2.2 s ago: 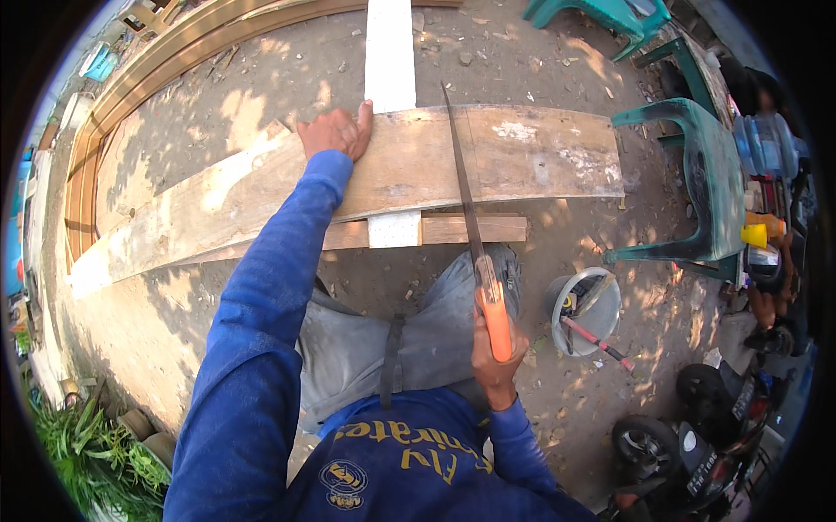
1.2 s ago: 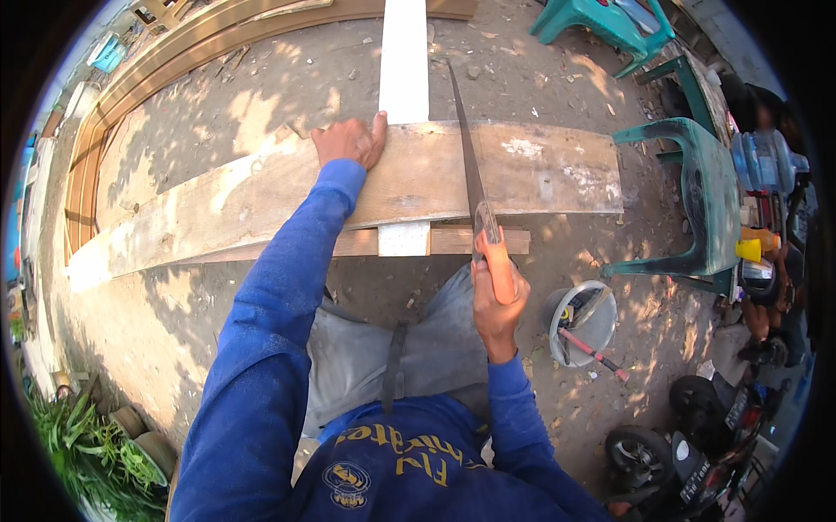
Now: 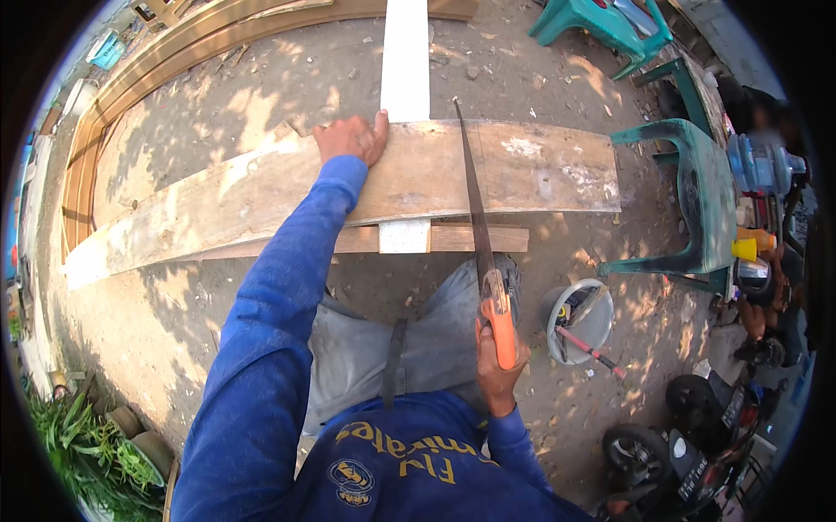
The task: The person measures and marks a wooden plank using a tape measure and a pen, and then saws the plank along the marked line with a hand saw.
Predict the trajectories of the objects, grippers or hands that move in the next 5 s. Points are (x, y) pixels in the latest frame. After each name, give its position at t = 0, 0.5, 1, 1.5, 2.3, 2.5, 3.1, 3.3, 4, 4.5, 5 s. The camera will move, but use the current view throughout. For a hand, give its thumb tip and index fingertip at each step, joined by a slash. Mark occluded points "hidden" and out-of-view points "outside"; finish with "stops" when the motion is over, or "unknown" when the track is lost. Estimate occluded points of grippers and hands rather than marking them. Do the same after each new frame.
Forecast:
hand saw with orange handle: (481, 240) (482, 224) (485, 225) (488, 198) (497, 258) (474, 172) (484, 223) (491, 263) (478, 173) (482, 166) (478, 162)
left hand: (381, 113)/(358, 138) (384, 114)/(361, 141) (389, 114)/(368, 140) (391, 113)/(372, 142) (394, 114)/(376, 138) (388, 115)/(369, 140) stops
right hand: (487, 329)/(487, 307) (488, 312)/(487, 290) (490, 315)/(489, 295) (498, 282)/(490, 274) (504, 333)/(499, 314) (495, 251)/(487, 260) (492, 311)/(491, 294) (497, 345)/(499, 323) (487, 257)/(483, 243) (496, 246)/(490, 239) (492, 247)/(487, 236)

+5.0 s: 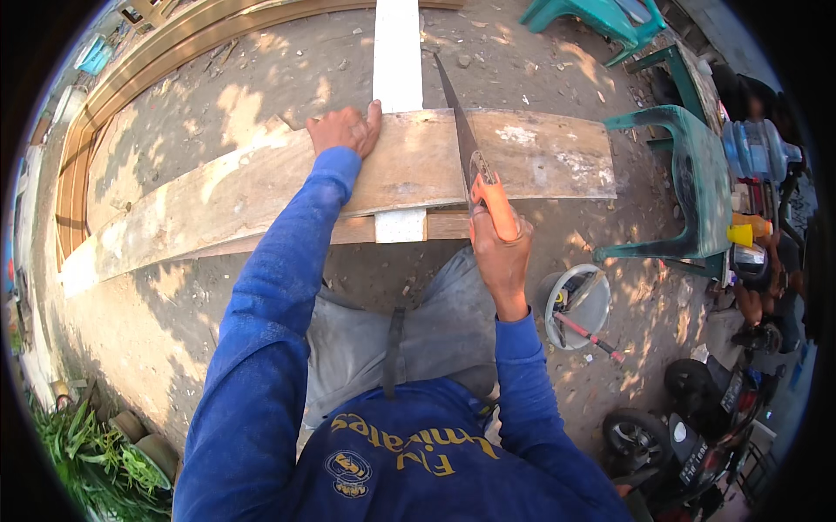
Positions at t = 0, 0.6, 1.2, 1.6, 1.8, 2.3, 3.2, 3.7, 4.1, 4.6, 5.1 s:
hand saw with orange handle: (469, 150) (473, 233) (473, 240) (469, 223) (467, 183) (468, 205) (473, 153) (472, 143) (494, 240) (494, 267) (485, 278)
left hand: (376, 105)/(353, 130) (369, 106)/(346, 130) (371, 102)/(346, 123) (370, 103)/(343, 121) (373, 105)/(346, 122) (373, 107)/(346, 126) (372, 104)/(349, 131) (383, 100)/(364, 128) (373, 102)/(354, 129) (370, 100)/(346, 122) (358, 97)/(334, 117)
right hand: (485, 234)/(479, 223) (483, 320)/(482, 301) (480, 317)/(480, 295) (477, 308)/(477, 289) (474, 270)/(473, 252) (480, 299)/(478, 277) (488, 222)/(484, 214) (494, 188)/(489, 198) (514, 303)/(505, 296) (502, 337)/(501, 325) (488, 351)/(489, 344)

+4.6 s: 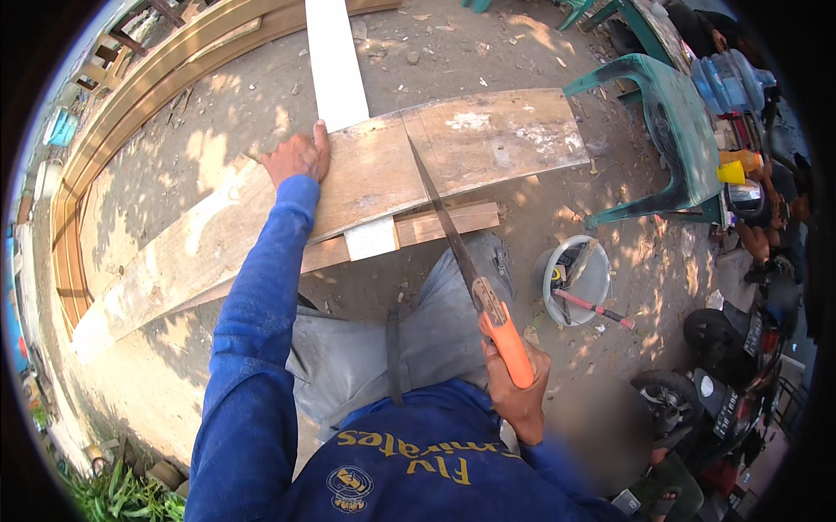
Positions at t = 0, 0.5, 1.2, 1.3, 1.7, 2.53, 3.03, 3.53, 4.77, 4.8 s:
hand saw with orange handle: (465, 261) (458, 274) (432, 175) (436, 222) (427, 181) (437, 223) (434, 213) (433, 198) (466, 265) (474, 280)
left hand: (320, 124)/(305, 149) (309, 123)/(292, 146) (313, 126)/(298, 147) (310, 129)/(296, 149) (316, 127)/(305, 149) (312, 125)/(299, 149) (311, 126)/(298, 151) (316, 123)/(300, 147) (303, 126)/(289, 150) (307, 125)/(292, 149)
right hand: (487, 330)/(484, 318) (475, 347)/(475, 339) (445, 241)/(448, 244) (463, 301)/(463, 297) (448, 258)/(451, 263) (463, 303)/(464, 301) (457, 288)/(456, 275) (455, 276)/(454, 269) (482, 345)/(498, 302) (485, 347)/(502, 304)

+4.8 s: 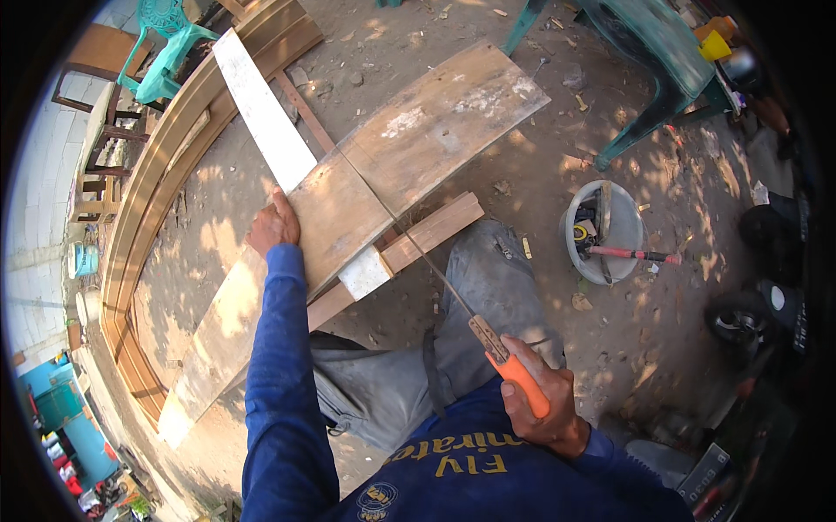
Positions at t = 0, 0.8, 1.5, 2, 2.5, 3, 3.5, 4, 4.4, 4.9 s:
hand saw with orange handle: (451, 290) (366, 189) (446, 272) (424, 248) (398, 218) (378, 192) (378, 189) (395, 210) (456, 300) (436, 279)
right hand: (485, 355)/(488, 306) (411, 225)/(413, 189) (501, 343)/(500, 296) (480, 311)/(480, 268) (456, 277)/(456, 237) (430, 244)/(434, 208) (436, 253)/(437, 217) (453, 276)/(452, 238) (497, 360)/(500, 313) (488, 343)/(486, 292)

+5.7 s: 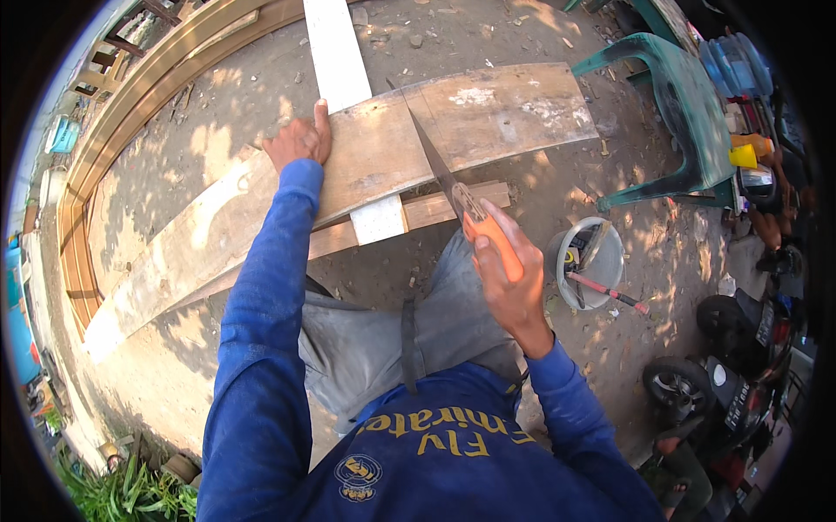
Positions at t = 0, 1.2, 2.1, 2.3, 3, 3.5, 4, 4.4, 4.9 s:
hand saw with orange handle: (448, 185) (441, 159) (481, 291) (438, 166) (434, 174) (435, 160) (427, 144) (468, 240) (483, 265)
left hand: (323, 103)/(309, 134) (308, 110)/(296, 132) (312, 110)/(302, 132) (315, 110)/(304, 132) stops
right hand: (481, 247)/(487, 209) (451, 215)/(464, 177) (511, 366)/(521, 329) (470, 248)/(477, 214) (469, 250)/(475, 218) (466, 235)/(471, 205) (459, 203)/(463, 176) (500, 300)/(504, 267) (517, 334)/(523, 296)

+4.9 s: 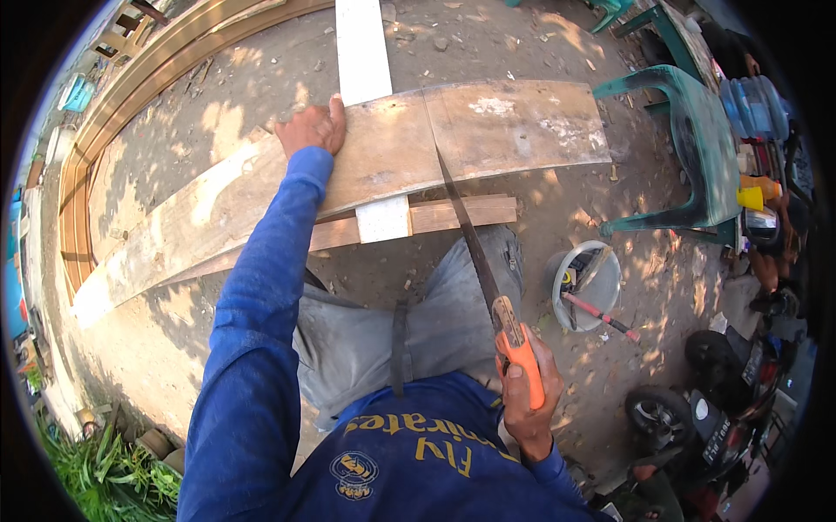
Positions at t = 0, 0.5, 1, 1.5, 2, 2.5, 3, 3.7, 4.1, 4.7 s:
hand saw with orange handle: (486, 277) (488, 290) (458, 203) (454, 189) (451, 178) (457, 194) (478, 274) (456, 202) (467, 216) (458, 211)
left hand: (340, 97)/(323, 119) (338, 96)/(323, 121) (340, 97)/(322, 122) (333, 98)/(312, 120) (458, 85)/(430, 75) (476, 92)/(434, 90) (473, 93)/(429, 86) (462, 86)/(418, 87) (465, 87)/(420, 87) (456, 83)/(412, 90)
right hand: (512, 350)/(521, 312) (514, 363)/(524, 325) (482, 271)/(489, 242) (460, 244)/(477, 212) (457, 231)/(472, 201) (471, 268)/(488, 229) (492, 371)/(514, 329) (457, 284)/(480, 247) (470, 303)/(488, 262) (459, 300)/(477, 261)

